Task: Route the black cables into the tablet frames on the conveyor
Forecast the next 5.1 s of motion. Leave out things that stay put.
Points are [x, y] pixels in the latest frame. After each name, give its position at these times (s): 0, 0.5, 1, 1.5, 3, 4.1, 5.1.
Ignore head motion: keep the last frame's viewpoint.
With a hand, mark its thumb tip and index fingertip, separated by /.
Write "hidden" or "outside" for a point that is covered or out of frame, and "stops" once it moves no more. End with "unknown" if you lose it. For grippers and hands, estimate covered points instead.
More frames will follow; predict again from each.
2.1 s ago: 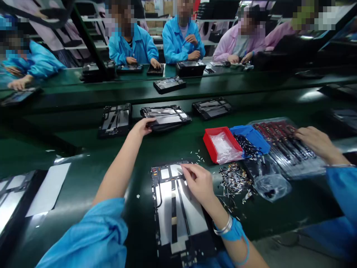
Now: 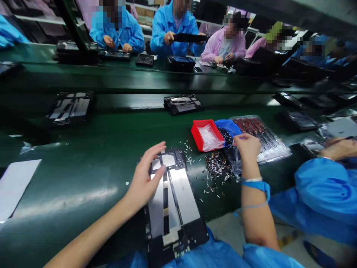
thin black cable: hidden [185, 161] [172, 165] [172, 165] [151, 192] [150, 191] [154, 192]
left hand: [164, 165]/[166, 149] [179, 171]/[182, 162] [174, 170]/[180, 171] [173, 166]/[173, 170] [133, 225]/[145, 207] [133, 221]/[142, 208] [134, 219]/[145, 204]

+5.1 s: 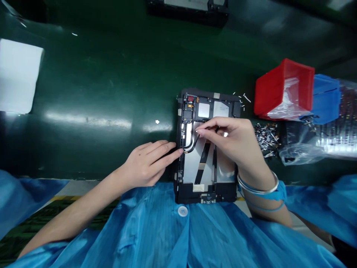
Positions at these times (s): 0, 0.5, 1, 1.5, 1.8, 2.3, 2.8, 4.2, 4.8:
thin black cable: [195, 142] [195, 140] [196, 137] [193, 133] [194, 132] [194, 131] [195, 126] hidden hidden
left hand: [165, 160]/[181, 151] [157, 159]/[179, 153] [164, 159]/[184, 153] [181, 172]/[186, 154] [181, 171]/[187, 155] [180, 167]/[188, 155] [187, 153]/[196, 138] unknown
right hand: [196, 129]/[195, 133] [198, 128]/[197, 130] [195, 125]/[201, 128] [191, 125]/[200, 126] [187, 124]/[199, 125] [193, 124]/[199, 126] [204, 115]/[204, 111] [251, 106]/[242, 100] [239, 104]/[231, 99]

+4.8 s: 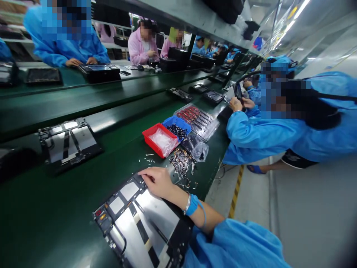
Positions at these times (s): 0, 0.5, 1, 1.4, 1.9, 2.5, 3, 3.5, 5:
tablet frame on black tray: hidden outside [151, 229] [148, 239] [147, 241] [148, 235] stops
thin black cable: hidden hidden hidden hidden [191, 135] [191, 130] [182, 127] [184, 124] [137, 203]
right hand: [143, 175]/[136, 175] [130, 186]/[121, 180] [156, 208]/[146, 197] [186, 153]/[183, 155] [192, 132]/[191, 132] [191, 128]/[190, 128] [181, 125]/[181, 125] [181, 121]/[181, 121] [156, 162]/[148, 161]

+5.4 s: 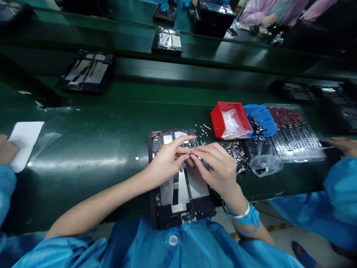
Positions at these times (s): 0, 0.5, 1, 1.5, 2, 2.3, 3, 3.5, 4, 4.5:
thin black cable: [190, 151] [193, 151] [166, 172] [162, 167] [163, 165] [164, 164] [164, 161] stops
left hand: [190, 156]/[199, 139] [193, 157]/[197, 135] [132, 181]/[139, 167] [145, 190]/[155, 179] [152, 193]/[158, 178] [155, 196]/[161, 177] [157, 196]/[162, 182] [158, 196]/[162, 182] [157, 191]/[163, 181] [158, 192]/[163, 181]
right hand: [193, 155]/[185, 156] [203, 149]/[195, 146] [165, 168]/[169, 165] [161, 163]/[162, 161] [159, 159]/[166, 160] [164, 158]/[167, 159] [163, 157]/[166, 159] [157, 154]/[166, 156] [162, 154]/[166, 156] [163, 154]/[166, 155]

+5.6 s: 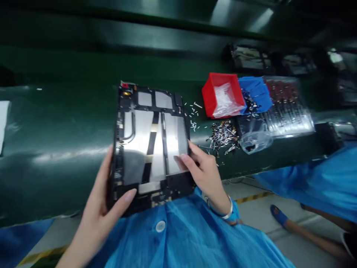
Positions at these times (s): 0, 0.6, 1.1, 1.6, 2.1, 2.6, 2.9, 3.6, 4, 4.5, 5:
tablet frame on black tray: [153, 147] [129, 87] [109, 34] stops
thin black cable: hidden hidden [258, 104] [271, 93] [191, 116] [182, 114] [188, 121] [184, 122] [180, 121] [145, 146] [145, 147]
right hand: [180, 152]/[176, 140] [258, 104]/[257, 108] [260, 103]/[256, 107] [277, 88]/[270, 93] [192, 113]/[190, 118] [187, 118]/[178, 116] [202, 110]/[193, 111] [203, 113]/[195, 114] [185, 120]/[178, 123] [141, 142]/[140, 134] [143, 140]/[145, 140]

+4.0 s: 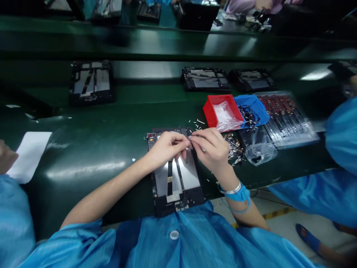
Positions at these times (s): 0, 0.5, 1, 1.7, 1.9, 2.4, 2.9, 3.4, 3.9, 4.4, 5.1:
thin black cable: [189, 140] [158, 162] [157, 163] [158, 159] [158, 159] [158, 156] [155, 162] [155, 166] [156, 166] [157, 164] [158, 163]
left hand: [190, 142]/[187, 153] [140, 182]/[146, 172] [143, 183]/[151, 174] [151, 188]/[158, 177] [152, 189]/[158, 178] [154, 173]/[161, 162] [148, 161]/[161, 155] [148, 162]/[160, 156] [149, 162]/[160, 158] [139, 185]/[153, 174] [139, 184]/[154, 173]
right hand: [193, 139]/[187, 142] [154, 159]/[153, 151] [156, 156]/[158, 156] [158, 154]/[159, 154] [157, 154]/[159, 155] [161, 147]/[158, 144] [156, 170]/[161, 176] [156, 171]/[158, 175] [159, 164]/[159, 167] [161, 171]/[158, 172] [162, 174]/[157, 171]

